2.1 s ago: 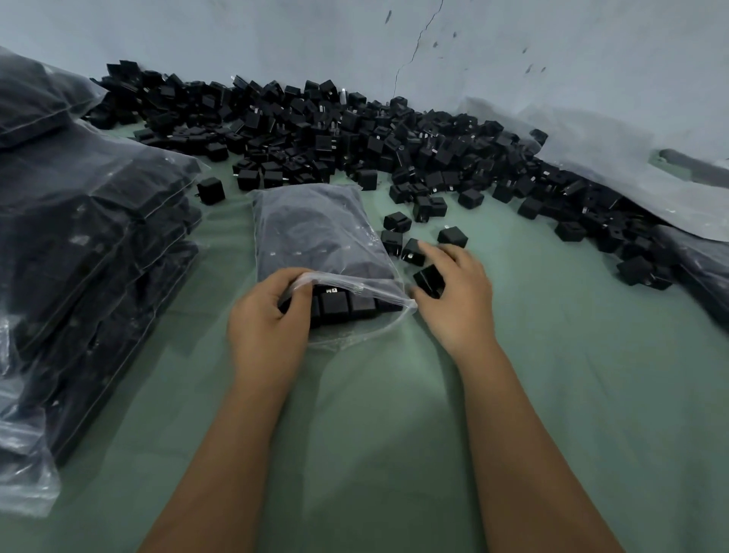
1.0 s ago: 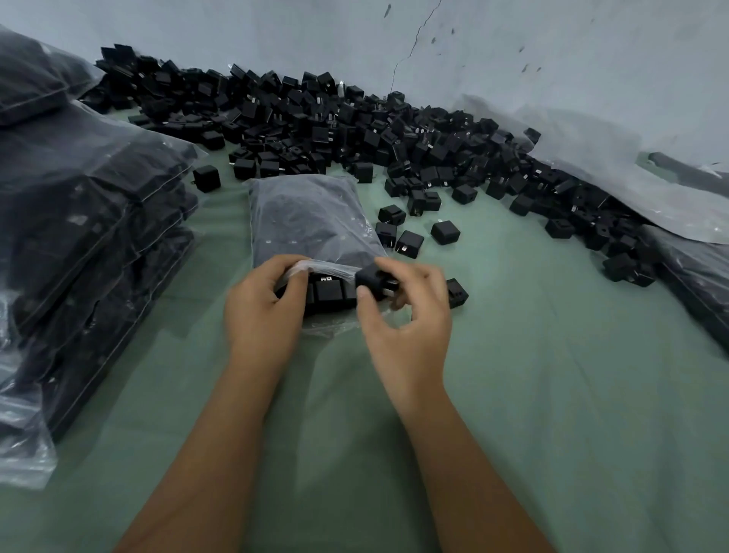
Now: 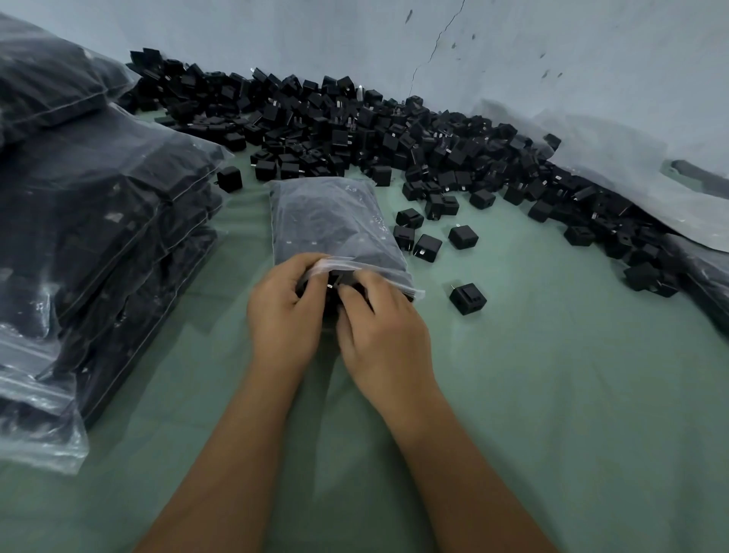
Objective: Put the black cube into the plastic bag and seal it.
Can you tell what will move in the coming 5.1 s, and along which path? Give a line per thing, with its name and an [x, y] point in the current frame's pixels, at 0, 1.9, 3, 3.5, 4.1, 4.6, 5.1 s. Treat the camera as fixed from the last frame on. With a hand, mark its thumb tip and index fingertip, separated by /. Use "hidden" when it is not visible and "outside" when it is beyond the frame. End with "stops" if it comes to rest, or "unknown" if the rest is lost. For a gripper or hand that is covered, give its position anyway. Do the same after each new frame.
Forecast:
black cube plug: [467, 299] [467, 299] hidden hidden [465, 294] [470, 283] [336, 282]
handful of black cube plugs: [649, 278] hidden [663, 276] [499, 233] [474, 234] stops
left hand: [320, 267]/[337, 259] [325, 266]/[335, 251] [511, 261]/[510, 232] [470, 235]/[445, 210] [424, 253]/[458, 233] [360, 301]/[346, 248] [314, 264]/[325, 260]
right hand: [354, 301]/[347, 288] [329, 224]/[346, 217] [669, 278]/[705, 276] [495, 213]/[481, 212] [481, 291]/[480, 277] [461, 295]/[476, 256] [317, 291]/[332, 294]

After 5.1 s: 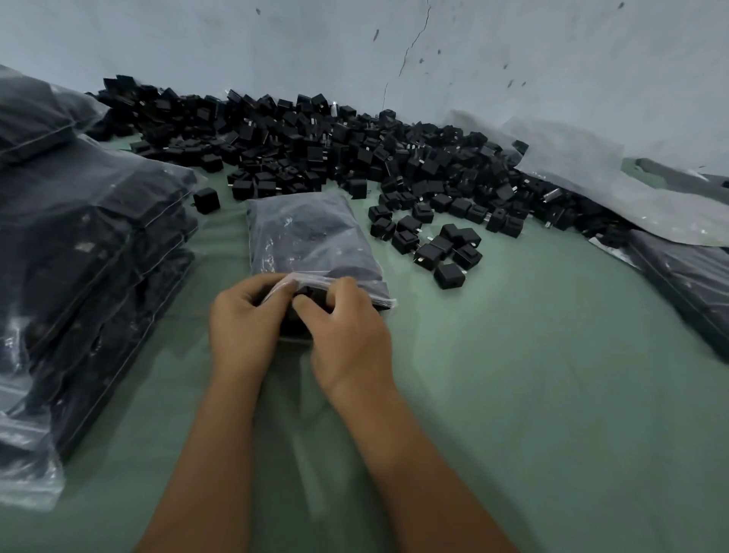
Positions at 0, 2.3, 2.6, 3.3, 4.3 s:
clear zip bag of black cubes: [312, 253] [282, 243] [286, 245] [318, 251] [318, 251]
black cube plug: [449, 276] [449, 276] [449, 276] [448, 274] [421, 281]
left hand: [290, 281]/[300, 277] [292, 285]/[298, 260] [290, 286]/[296, 256] [303, 323]/[306, 278] [309, 296]/[305, 260]

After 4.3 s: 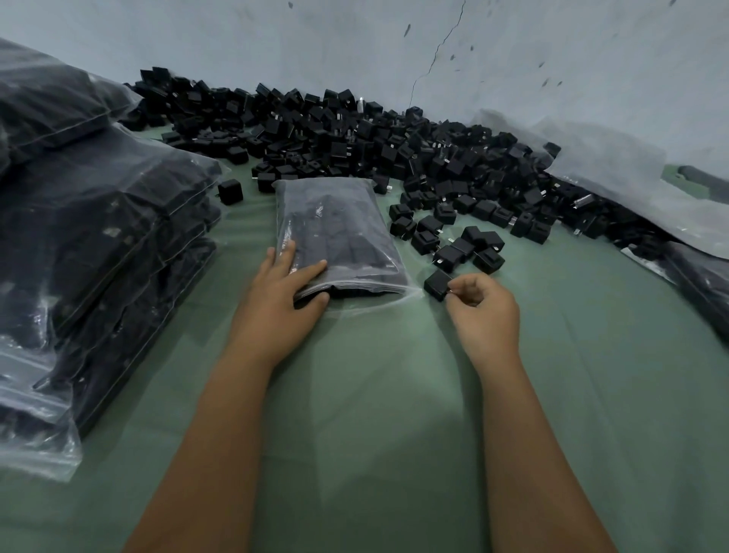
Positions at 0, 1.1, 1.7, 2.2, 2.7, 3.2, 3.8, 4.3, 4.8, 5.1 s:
clear zip bag of black cubes: [338, 242] [338, 242] [338, 242] [329, 236] [324, 232] [321, 233] [325, 233] [306, 215] [293, 208] [309, 217]
black cube plug: [439, 284] [425, 278] [443, 285] [331, 301] [338, 284] [331, 286] hidden hidden hidden hidden
left hand: [324, 292]/[323, 256] [322, 284]/[326, 257] [318, 285]/[326, 256] [315, 274]/[326, 248] [311, 268]/[324, 240] [312, 269]/[323, 239] [316, 276]/[321, 248] [314, 271]/[322, 242] [315, 267]/[323, 238] [309, 265]/[322, 240]
right hand: [451, 296]/[448, 285] [447, 285]/[442, 278] [440, 289]/[443, 268] [327, 307]/[322, 285] [330, 294]/[325, 268] [344, 306]/[331, 288] [342, 304]/[328, 278] [315, 265]/[315, 255] [318, 255]/[320, 236] [326, 263]/[315, 263]

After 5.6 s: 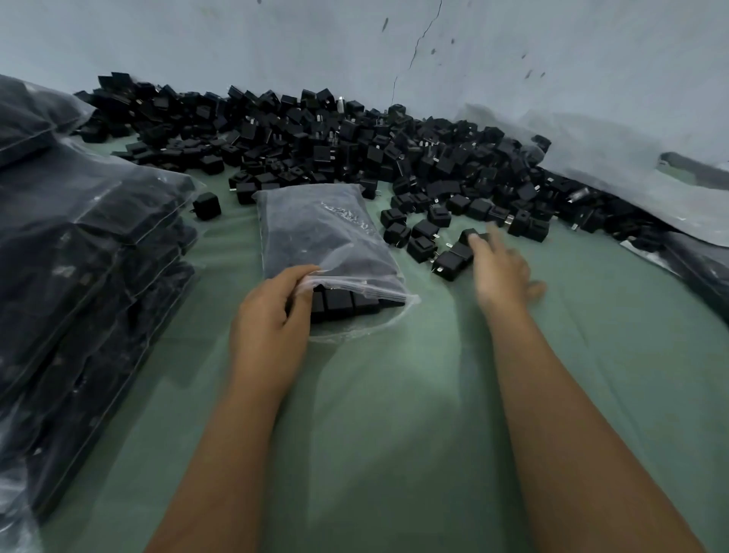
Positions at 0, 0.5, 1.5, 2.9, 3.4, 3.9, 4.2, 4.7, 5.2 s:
black cube plug: [465, 274] [440, 284] [452, 290] hidden hidden hidden hidden hidden hidden
left hand: [305, 283]/[317, 260] [305, 284]/[318, 265] [307, 283]/[323, 275] [316, 278]/[324, 256] [315, 277]/[323, 256] [315, 278]/[323, 261] [310, 277]/[326, 279] [312, 278]/[321, 291] [312, 277]/[314, 306]
right hand: [468, 241]/[487, 224] [452, 295]/[443, 265] [472, 305]/[454, 299] [317, 293]/[317, 285] unknown

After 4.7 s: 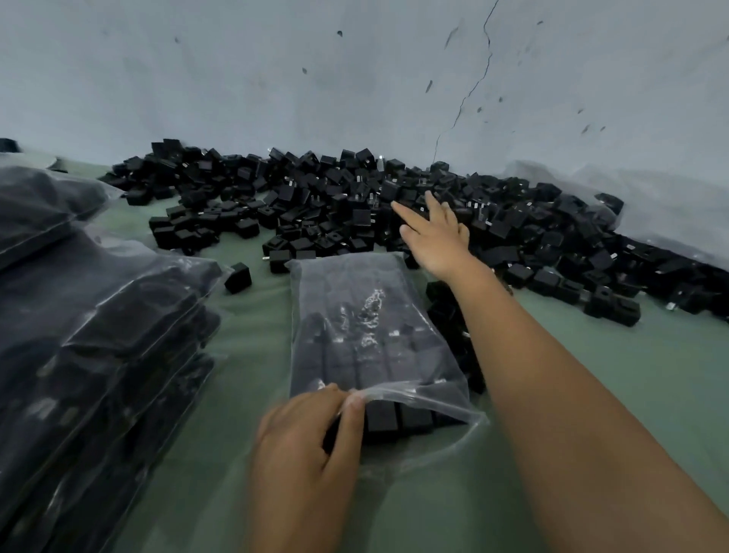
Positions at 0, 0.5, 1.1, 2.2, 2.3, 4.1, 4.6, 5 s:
clear zip bag of black cubes: [370, 348] [365, 350] [368, 372] [371, 372] [371, 372] [358, 359] stops
black cube plug: hidden hidden [484, 384] [484, 439] [484, 443] hidden hidden hidden
left hand: [351, 396]/[361, 407] [351, 391]/[352, 429] [352, 397]/[345, 434] [352, 397]/[352, 412] [356, 403]/[362, 405] [361, 402]/[379, 380] [358, 403]/[377, 379] [356, 398]/[375, 374]
right hand: [403, 224]/[392, 203] [439, 276]/[424, 258] [512, 416]/[489, 345] [513, 438]/[509, 437] [517, 449]/[515, 453] unknown

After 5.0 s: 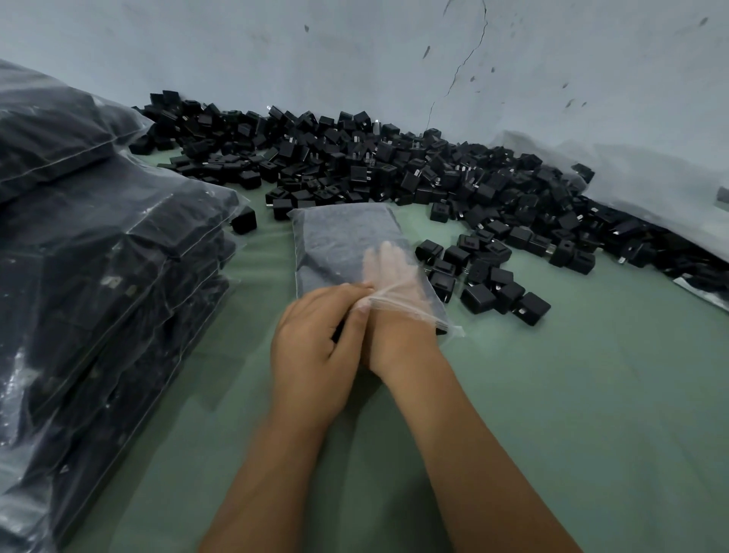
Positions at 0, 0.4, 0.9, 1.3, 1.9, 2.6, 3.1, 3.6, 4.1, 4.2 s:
clear zip bag of black cubes: [359, 270] [369, 280] [375, 281] [373, 281] [372, 281] [371, 279] [364, 271] stops
black cube plug: [478, 299] [474, 301] [467, 303] [473, 321] [467, 310] [466, 309] [375, 320] hidden hidden hidden
left hand: [359, 296]/[374, 285] [354, 296]/[371, 294] [355, 299]/[370, 306] [354, 299]/[369, 303] [351, 298]/[367, 306] [356, 319]/[363, 290] [353, 300]/[363, 274] [338, 309]/[320, 265] [282, 283]/[287, 241] [265, 255]/[278, 231]

